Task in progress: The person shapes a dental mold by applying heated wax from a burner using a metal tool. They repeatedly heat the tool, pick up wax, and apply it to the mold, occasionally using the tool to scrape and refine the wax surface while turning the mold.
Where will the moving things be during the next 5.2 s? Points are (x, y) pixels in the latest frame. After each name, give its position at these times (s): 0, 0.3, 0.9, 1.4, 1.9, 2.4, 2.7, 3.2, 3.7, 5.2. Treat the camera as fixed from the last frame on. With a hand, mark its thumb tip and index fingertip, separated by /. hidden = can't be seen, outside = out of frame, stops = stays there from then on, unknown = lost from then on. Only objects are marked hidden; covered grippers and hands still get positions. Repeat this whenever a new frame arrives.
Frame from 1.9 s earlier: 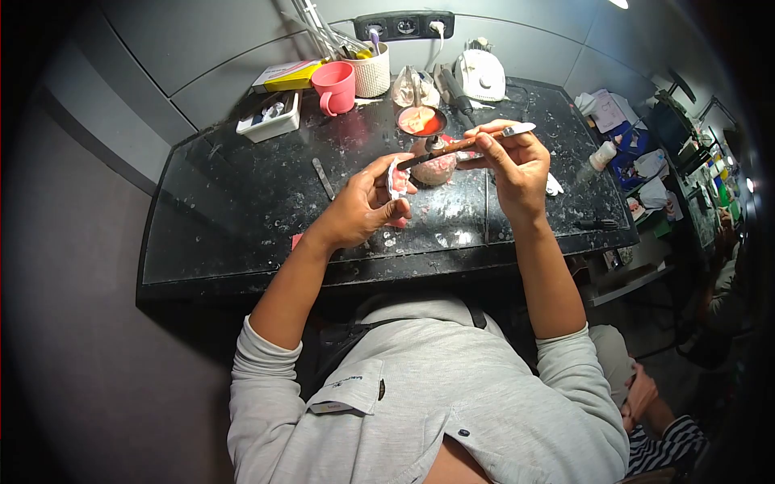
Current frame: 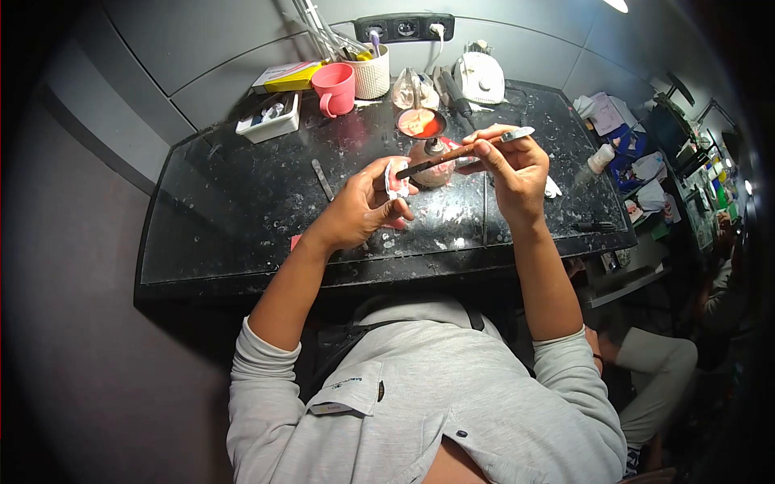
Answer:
wax knife with wooden handle: (451, 155) (447, 161) (463, 153) (485, 127) (455, 156) (456, 151) (478, 134) (489, 125) (451, 158) (462, 148)
left hand: (405, 196)/(407, 160) (407, 198)/(408, 162) (403, 197)/(404, 164) (416, 206)/(380, 156) (416, 210)/(385, 155) (418, 212)/(388, 154) (418, 213)/(388, 154) (417, 212)/(386, 153) (417, 213)/(388, 153) (418, 222)/(401, 152)
right hand: (481, 143)/(478, 132) (476, 145)/(474, 135) (493, 139)/(490, 130) (504, 126)/(509, 118) (477, 144)/(476, 133) (475, 140)/(473, 132) (502, 128)/(502, 121) (513, 123)/(516, 117) (474, 148)/(473, 137) (488, 135)/(489, 128)

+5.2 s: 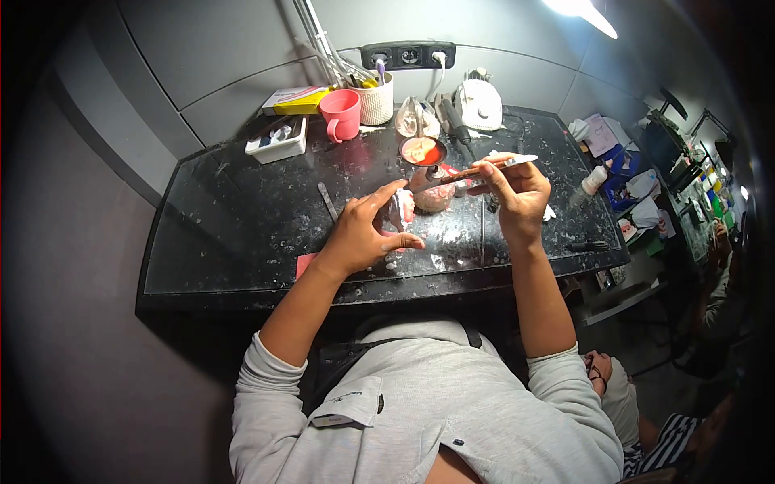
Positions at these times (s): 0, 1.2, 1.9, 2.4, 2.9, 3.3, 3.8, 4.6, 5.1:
white dental mold with pink wax: (401, 209) (400, 212) (381, 196) (374, 186) (359, 173) (345, 174) (338, 184) (337, 179) (345, 187)
wax knife with wooden handle: (461, 175) (452, 175) (489, 160) (489, 159) (488, 159) (486, 159) (487, 177) (477, 196) (465, 199)
left hand: (420, 244)/(404, 178) (414, 237)/(413, 186) (407, 223)/(376, 171) (399, 210)/(363, 160) (378, 181)/(365, 165) (299, 157)/(368, 168) (310, 155)/(372, 173) (318, 169)/(343, 157) (332, 176)/(357, 153)
right hand: (486, 163)/(486, 156) (482, 160)/(478, 157) (509, 147)/(506, 146) (510, 147)/(508, 146) (511, 147)/(509, 145) (512, 148)/(507, 145) (499, 148)/(499, 153) (480, 163)/(487, 171) (479, 171)/(484, 178)

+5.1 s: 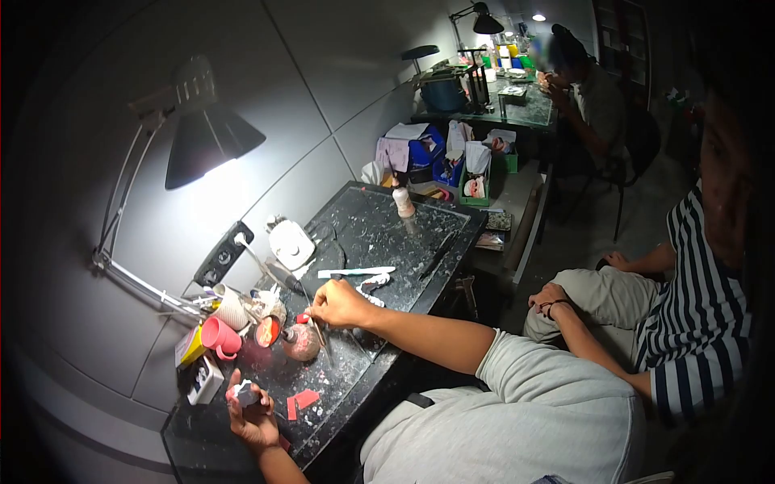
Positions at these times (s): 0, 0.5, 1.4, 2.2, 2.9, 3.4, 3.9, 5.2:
white dental mold with pink wax: (243, 393) (246, 391) (204, 429) (212, 430) (208, 429) (280, 405) (293, 409) (308, 425)
wax knife with wooden handle: (318, 332) (323, 350) stops
flat steel scalpel: (237, 413) (237, 413) (237, 413) (255, 412) (270, 411) (272, 396) (288, 407) (292, 410)
left hand: (229, 396)/(234, 367) (242, 388)/(238, 366) (186, 438)/(182, 415) (219, 428)/(189, 414) (210, 445)/(201, 413) (291, 407)/(265, 384) (302, 412)/(278, 388) (294, 428)/(314, 400)
right hand: (309, 305)/(319, 304) (314, 289)/(316, 282) (331, 378)/(312, 360) (268, 404)/(272, 399) (306, 396)/(302, 397) (300, 402)/(291, 391) (312, 411)/(301, 403) (319, 419)/(306, 411)

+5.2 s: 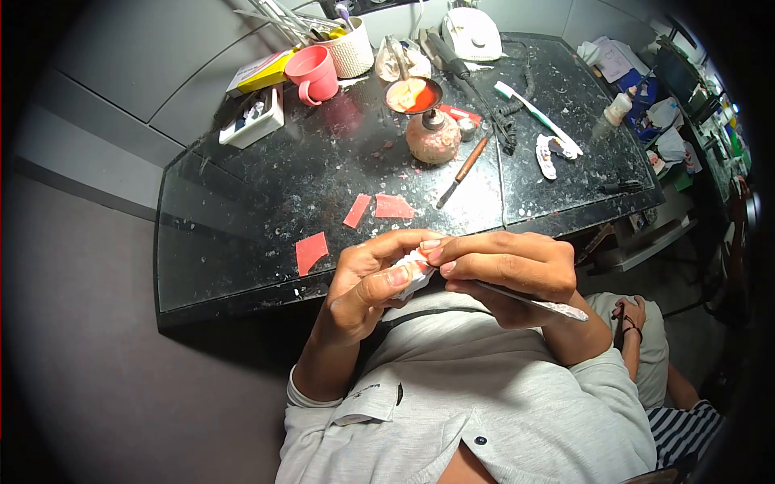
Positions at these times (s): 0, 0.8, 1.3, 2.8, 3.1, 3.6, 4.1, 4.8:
white dental mold with pink wax: (412, 271) (405, 254) (399, 250) (405, 285) (406, 285) (399, 256) (396, 252) (404, 268)
flat steel scalpel: (515, 294) (522, 262) (506, 287) (508, 288) (509, 288) (507, 272) (501, 280) (504, 279)
left hand: (397, 270)/(435, 234) (413, 272)/(406, 210) (412, 267)/(395, 204) (377, 294)/(435, 259) (378, 293)/(436, 258) (404, 274)/(408, 215) (409, 272)/(396, 211) (396, 288)/(415, 219)
right hand: (449, 281)/(451, 263) (456, 242)/(460, 226) (444, 282)/(443, 257) (443, 294)/(440, 271) (442, 291)/(441, 271) (447, 268)/(446, 247) (439, 270)/(437, 252) (442, 279)/(439, 260)

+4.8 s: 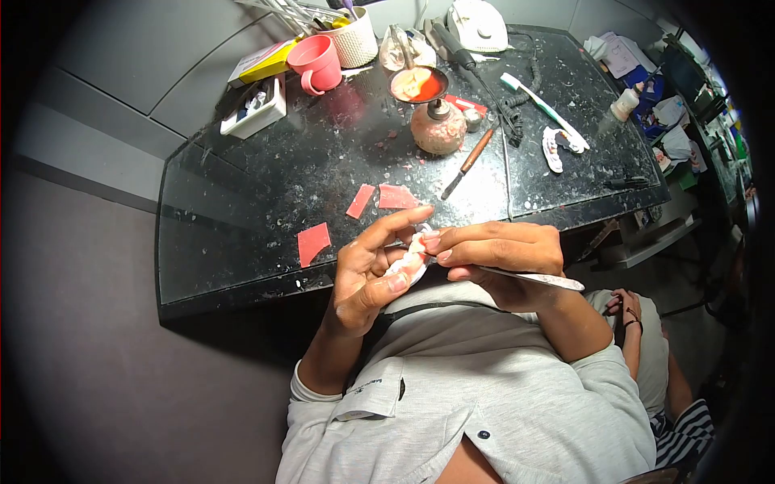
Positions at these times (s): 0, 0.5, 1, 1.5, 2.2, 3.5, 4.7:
white dental mold with pink wax: (408, 260) (405, 272) (409, 274) (401, 252) (398, 257) (404, 279) (413, 274)
left hand: (400, 281)/(420, 211) (392, 289)/(428, 221) (398, 296)/(435, 230) (419, 270)/(405, 209) (427, 282)/(413, 209) (401, 304)/(443, 229) (417, 304)/(450, 223)
right hand: (447, 272)/(444, 252) (447, 277)/(442, 261) (451, 255)/(449, 241) (442, 269)/(440, 248) (441, 273)/(441, 255) (450, 284)/(445, 264) (451, 263)/(448, 250)

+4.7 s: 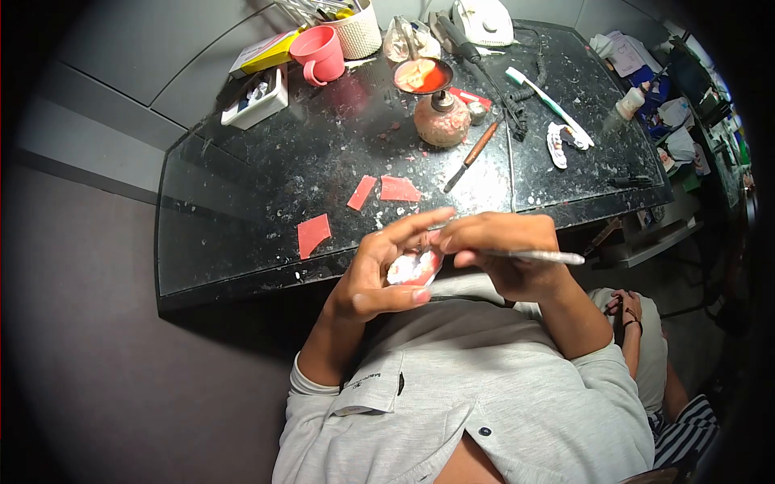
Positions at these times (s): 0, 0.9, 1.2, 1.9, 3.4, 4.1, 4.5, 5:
white dental mold with pink wax: (414, 267) (406, 253) (409, 257) (400, 229) (364, 211) (385, 223) (392, 253) (393, 258)
flat steel scalpel: (513, 254) (508, 256) (511, 256) (525, 224) (572, 148) (521, 223) (492, 267) (493, 269)
left hand: (418, 298)/(453, 216) (429, 276)/(421, 206) (426, 288)/(425, 207) (448, 253)/(386, 192) (396, 229)/(358, 184) (379, 227)/(390, 193) (395, 264)/(414, 228) (391, 268)/(416, 238)
right hand: (453, 257)/(451, 243) (452, 256)/(450, 243) (454, 253)/(449, 244) (477, 215)/(467, 209) (547, 131)/(536, 132) (471, 216)/(465, 203) (439, 264)/(434, 250) (438, 267)/(433, 253)

